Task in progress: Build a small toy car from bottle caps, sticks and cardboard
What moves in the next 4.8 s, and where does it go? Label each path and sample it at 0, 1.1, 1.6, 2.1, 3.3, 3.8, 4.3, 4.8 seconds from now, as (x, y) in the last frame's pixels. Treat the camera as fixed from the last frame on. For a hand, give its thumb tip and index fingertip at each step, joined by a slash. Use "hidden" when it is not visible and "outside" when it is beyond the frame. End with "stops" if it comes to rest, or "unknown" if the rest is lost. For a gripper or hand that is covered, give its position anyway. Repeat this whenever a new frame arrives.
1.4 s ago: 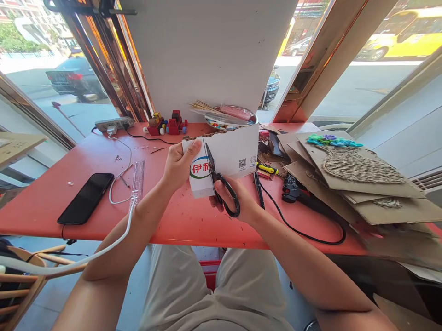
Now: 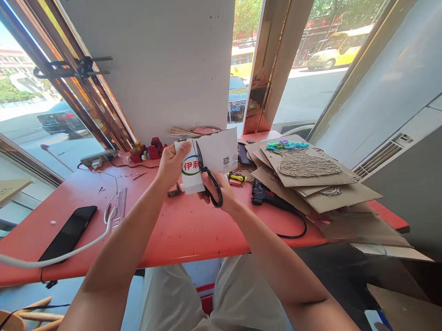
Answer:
black-handled scissors: (207, 177) (216, 175) (212, 171) (197, 180) (184, 191) (206, 183) (194, 178) (210, 186)
cardboard strip with red logo: (190, 166) (200, 169) (199, 166) (165, 175) (181, 185) (183, 172) (162, 166) (172, 174)
white cardboard sheet with QR code: (220, 153) (227, 150) (222, 166) stops
left hand: (194, 139)/(184, 156) (209, 138)/(192, 157) (204, 136)/(190, 156) (158, 150)/(156, 165) (184, 160)/(175, 169) (180, 148)/(173, 158) (155, 153)/(154, 159) (172, 158)/(166, 167)
right hand: (192, 171)/(196, 187) (200, 162)/(201, 178) (196, 163)/(208, 179) (195, 180)/(203, 185) (174, 187)/(192, 196) (191, 175)/(206, 187) (195, 180)/(194, 175) (179, 178)/(174, 179)

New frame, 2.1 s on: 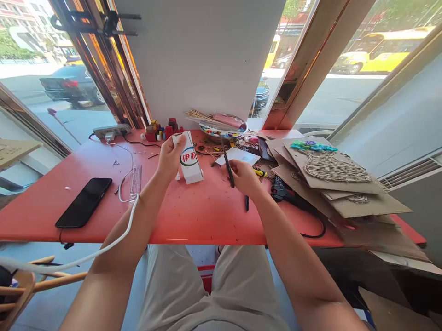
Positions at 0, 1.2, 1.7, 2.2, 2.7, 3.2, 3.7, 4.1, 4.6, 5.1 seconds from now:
black-handled scissors: (228, 166) (221, 176) (233, 170) (221, 164) (240, 174) stops
cardboard strip with red logo: (189, 157) (208, 170) (208, 157) (185, 147) (190, 158) (190, 159) (190, 160) (190, 161) (190, 161) (193, 149)
left hand: (188, 129)/(179, 145) (219, 143)/(202, 153) (212, 129)/(199, 140) (183, 132)/(176, 139) (194, 140)/(184, 150) (190, 178)/(187, 167) (189, 183)/(187, 172) (188, 182)/(187, 174) (188, 181)/(188, 174) (186, 168)/(184, 156)
right hand: (216, 167)/(222, 173) (200, 171)/(215, 183) (213, 162)/(227, 175) (213, 167)/(212, 161) (196, 163)/(190, 163) (195, 165)/(188, 164) (195, 166)/(188, 166) (199, 167)/(189, 168) (197, 166)/(191, 169) (197, 157)/(193, 159)

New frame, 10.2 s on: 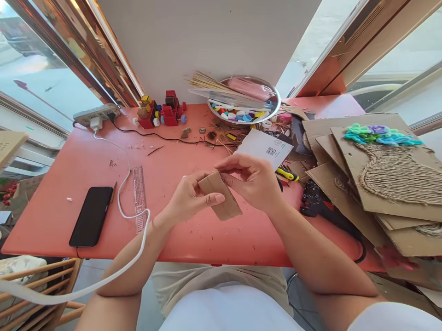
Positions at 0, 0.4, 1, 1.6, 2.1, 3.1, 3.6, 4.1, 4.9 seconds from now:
cardboard strip with red logo: (220, 194) (213, 186) (211, 176) (213, 180) (208, 180) (197, 179) (196, 179) (213, 193) (221, 204)
left hand: (233, 195)/(219, 189) (227, 186)/(209, 191) (214, 181)/(208, 174) (209, 182)/(222, 170) (207, 181)/(221, 165) (197, 172)/(208, 173) (196, 173)/(202, 178) unknown
right hand: (213, 174)/(213, 174) (203, 182)/(221, 186) (205, 170)/(210, 179) (206, 172)/(197, 156) (205, 175)/(205, 154) (200, 188)/(194, 161) (197, 187)/(191, 169) (214, 173)/(232, 185) (205, 180)/(228, 195)

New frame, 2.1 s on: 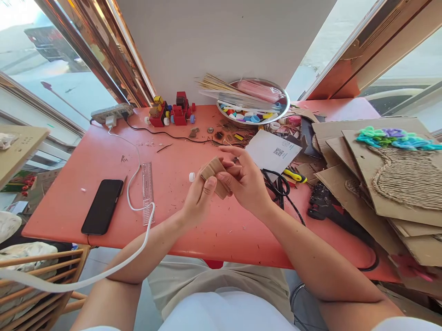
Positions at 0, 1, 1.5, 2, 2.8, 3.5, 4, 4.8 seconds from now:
cardboard strip with red logo: (215, 176) (204, 174) (204, 174) (220, 186) (227, 199) (212, 174) (222, 166) (215, 165)
left hand: (214, 175)/(228, 163) (206, 166)/(216, 169) (205, 166)/(209, 174) unknown
right hand: (212, 171)/(213, 151) (207, 183)/(202, 157) (204, 182)/(199, 165) (222, 165)/(239, 182) (213, 174)/(235, 191) (216, 173)/(201, 162) (221, 158)/(215, 169) (215, 163)/(205, 159)

